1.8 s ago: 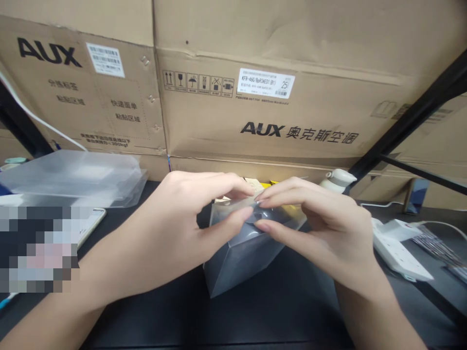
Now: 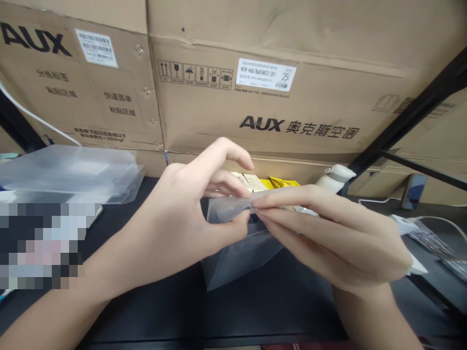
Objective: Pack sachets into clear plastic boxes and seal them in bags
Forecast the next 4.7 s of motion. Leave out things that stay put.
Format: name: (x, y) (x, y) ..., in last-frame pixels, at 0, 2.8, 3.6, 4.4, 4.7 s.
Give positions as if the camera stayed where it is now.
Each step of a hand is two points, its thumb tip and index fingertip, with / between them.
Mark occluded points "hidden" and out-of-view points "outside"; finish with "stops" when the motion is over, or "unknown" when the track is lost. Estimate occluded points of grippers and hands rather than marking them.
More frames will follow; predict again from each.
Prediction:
clear box of blue sachets: (243, 241) (218, 244) (223, 242) (182, 201) (171, 164)
left hand: (242, 212)/(256, 172) (208, 267)/(282, 214) (206, 261)/(285, 218) (165, 148)/(165, 123) (137, 137)/(125, 118)
right hand: (268, 216)/(254, 218) (266, 215)/(260, 186) (274, 213)/(269, 216) (205, 186)/(201, 160) (186, 154)/(182, 138)

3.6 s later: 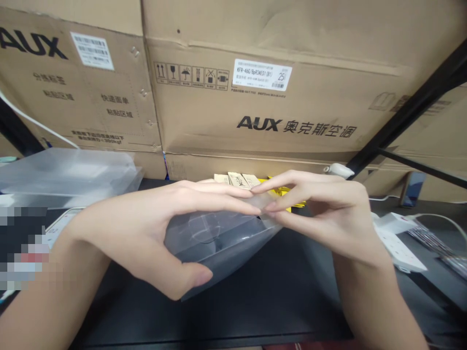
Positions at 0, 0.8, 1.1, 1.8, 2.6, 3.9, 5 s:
clear box of blue sachets: (219, 243) (180, 202) (170, 165) (170, 159) stops
clear plastic box with white label: (69, 174) (69, 174) (69, 174) (58, 173) (163, 244) (165, 228) (206, 265)
beige sachet: hidden hidden hidden hidden (249, 185) (251, 194) (161, 249)
left hand: (202, 262)/(280, 218) (162, 150)/(161, 125) (134, 139)/(122, 120) (126, 173)/(128, 156) unknown
right hand: (270, 213)/(265, 216) (202, 187)/(198, 161) (184, 155)/(180, 139) (200, 181)/(193, 169) (238, 236)/(233, 229) (261, 184)/(260, 183) (177, 242)/(181, 225)

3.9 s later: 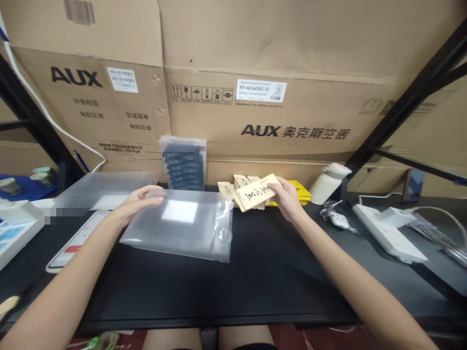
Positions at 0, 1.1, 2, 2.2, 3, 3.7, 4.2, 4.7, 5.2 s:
clear plastic box with white label: (181, 225) (221, 254) (199, 234) (200, 239) (202, 237) (202, 231) (205, 234) (212, 245) (212, 245)
beige sachet: (257, 193) (179, 242) (158, 234) (158, 237) (160, 236) (161, 234) (162, 235) (168, 241) (166, 244)
beige sachet: hidden (248, 185) (248, 185) (248, 185) (235, 186) (247, 229) (212, 241) (182, 242) (179, 241)
left hand: (165, 198)/(164, 190) (202, 214)/(199, 207) (183, 208)/(181, 205) (185, 211)/(184, 208) (186, 209)/(184, 208) (184, 207)/(181, 207) (186, 210)/(184, 208) (194, 215)/(194, 212) (194, 214)/(193, 212)
right hand: (265, 183)/(264, 183) (194, 236)/(196, 222) (246, 216)/(243, 217) (249, 201)/(246, 198) (240, 192)/(237, 182) (265, 221)/(259, 210) (234, 239)/(226, 223) (194, 233)/(191, 211) (189, 239)/(183, 230)

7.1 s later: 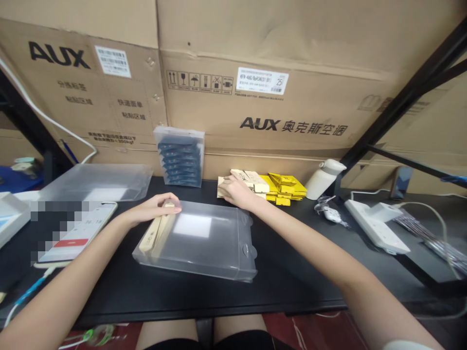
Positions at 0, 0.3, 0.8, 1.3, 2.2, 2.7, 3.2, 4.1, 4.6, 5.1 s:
clear plastic box with white label: (197, 240) (198, 239) (198, 235) (195, 226) (233, 254) (239, 258) (235, 258) (189, 240) stops
beige sachet: (150, 236) (151, 236) (151, 233) (151, 227) (181, 250) (185, 254) (184, 253) (141, 233) stops
beige sachet: (162, 236) (163, 236) (163, 234) (162, 230) (190, 246) (193, 254) (191, 254) (148, 234) stops
beige sachet: (239, 178) (240, 178) (229, 172) (264, 213) (207, 258) (207, 258) (202, 256) (160, 235) stops
left hand: (180, 210)/(180, 208) (180, 209)/(179, 207) (180, 208)/(179, 206) (179, 203)/(176, 202) (211, 220)/(207, 216) (216, 223)/(211, 217) (214, 222)/(209, 218) (178, 209)/(183, 204) stops
right hand: (224, 196)/(222, 195) (223, 189)/(224, 190) (239, 177)/(238, 179) (271, 198)/(270, 199) (219, 240)/(217, 231) (212, 260)/(211, 215) (216, 259)/(205, 231) (253, 196)/(251, 192) (219, 197)/(216, 194) (230, 185)/(220, 183)

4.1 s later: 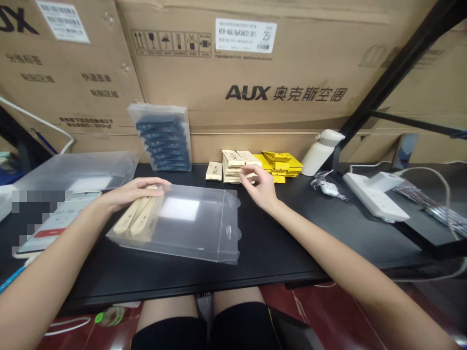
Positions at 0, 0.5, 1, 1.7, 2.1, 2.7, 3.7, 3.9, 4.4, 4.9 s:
clear plastic box with white label: (180, 223) (178, 222) (178, 220) (176, 211) (176, 211) (180, 207) (188, 202) (189, 202) (206, 208) (226, 226)
beige sachet: (127, 218) (127, 218) (127, 216) (127, 212) (128, 213) (133, 209) (143, 205) (145, 205) (161, 207) (177, 223)
beige sachet: (135, 219) (135, 219) (135, 217) (135, 213) (136, 214) (140, 210) (151, 206) (152, 206) (168, 208) (184, 222)
beige sachet: (143, 218) (143, 218) (144, 216) (144, 211) (144, 211) (149, 207) (159, 202) (160, 202) (175, 206) (191, 222)
beige sachet: (214, 171) (213, 174) (207, 162) (254, 196) (234, 206) (213, 213) (207, 198) (207, 198) (205, 214) (203, 220)
left hand: (165, 192)/(171, 187) (165, 193)/(171, 188) (165, 191)/(170, 188) (162, 187)/(166, 184) (162, 187)/(166, 183) (164, 184)/(167, 177) (168, 179)/(160, 174) (166, 177)/(160, 174) (171, 187)/(173, 174) (186, 206)/(191, 186)
right hand: (243, 173)/(241, 170) (211, 179)/(207, 177) (219, 165)/(209, 164) (274, 187)/(260, 182) (251, 198)/(244, 188) (235, 213)/(231, 196) (225, 207)/(228, 198) (225, 207)/(225, 191) (226, 214)/(221, 202) (212, 218)/(209, 208)

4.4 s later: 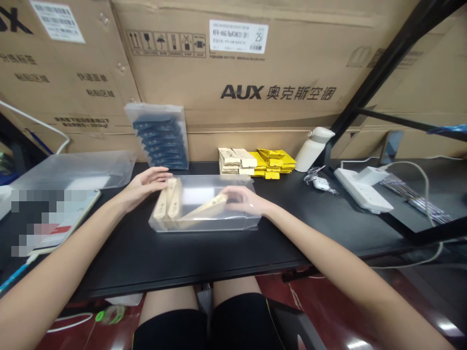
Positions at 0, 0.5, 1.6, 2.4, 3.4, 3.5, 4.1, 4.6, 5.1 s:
clear plastic box with white label: (204, 204) (224, 220) (203, 215) (197, 213) (195, 206) (197, 207) (207, 212) (213, 216) (209, 215)
beige sachet: (160, 204) (176, 219) (156, 214) (150, 211) (149, 209) (152, 210) (162, 215) (168, 219) (160, 218)
beige sachet: (166, 205) (183, 218) (164, 214) (158, 212) (156, 210) (159, 211) (169, 216) (175, 219) (168, 217)
beige sachet: (174, 203) (190, 218) (171, 213) (166, 210) (164, 207) (166, 208) (176, 214) (183, 218) (176, 216)
beige sachet: (203, 210) (201, 216) (181, 210) (175, 209) (174, 206) (176, 208) (185, 211) (189, 217) (184, 216)
beige sachet: (244, 157) (244, 157) (245, 157) (259, 152) (224, 183) (221, 185) (211, 197) (192, 217) (191, 215)
left hand: (170, 184)/(171, 172) (185, 203)/(188, 183) (178, 198)/(181, 181) (172, 195)/(177, 179) (169, 191)/(171, 179) (172, 193)/(174, 180) (182, 199)/(182, 185) (190, 201)/(189, 187) (187, 198)/(184, 186)
right hand: (224, 209)/(218, 198) (210, 213)/(207, 203) (242, 167)/(240, 160) (262, 153)/(266, 149) (234, 192)/(236, 182) (231, 197)/(230, 185) (220, 210)/(219, 203) (221, 231)/(201, 210) (230, 203)/(218, 196)

